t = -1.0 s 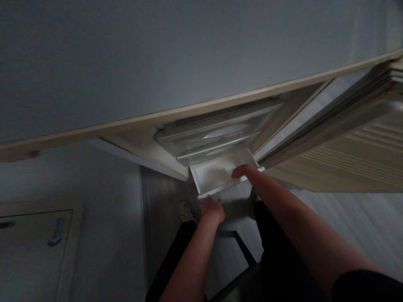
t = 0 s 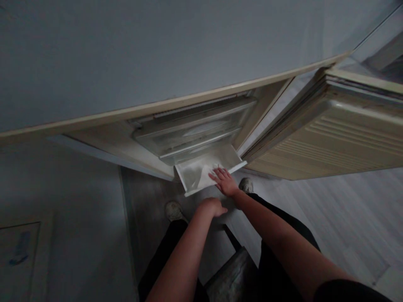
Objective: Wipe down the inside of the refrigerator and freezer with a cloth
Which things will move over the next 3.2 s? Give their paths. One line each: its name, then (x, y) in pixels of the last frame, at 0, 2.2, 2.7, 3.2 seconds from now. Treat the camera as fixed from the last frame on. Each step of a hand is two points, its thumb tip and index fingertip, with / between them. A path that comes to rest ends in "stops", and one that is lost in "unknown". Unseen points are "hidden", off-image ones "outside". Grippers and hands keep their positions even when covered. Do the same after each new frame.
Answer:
white plastic freezer drawer: (210, 169) (200, 164) stops
white cloth: hidden (211, 177) (222, 153) hidden
right hand: (215, 184)/(210, 175) (215, 179)/(209, 181) (218, 150)/(207, 147) unknown

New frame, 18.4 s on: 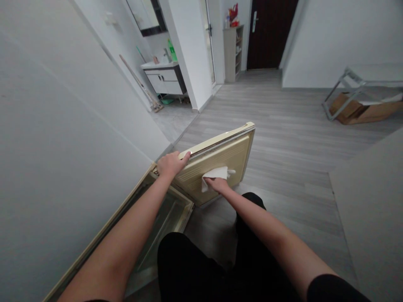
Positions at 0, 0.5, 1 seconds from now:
white cloth: hidden (220, 176) (229, 170)

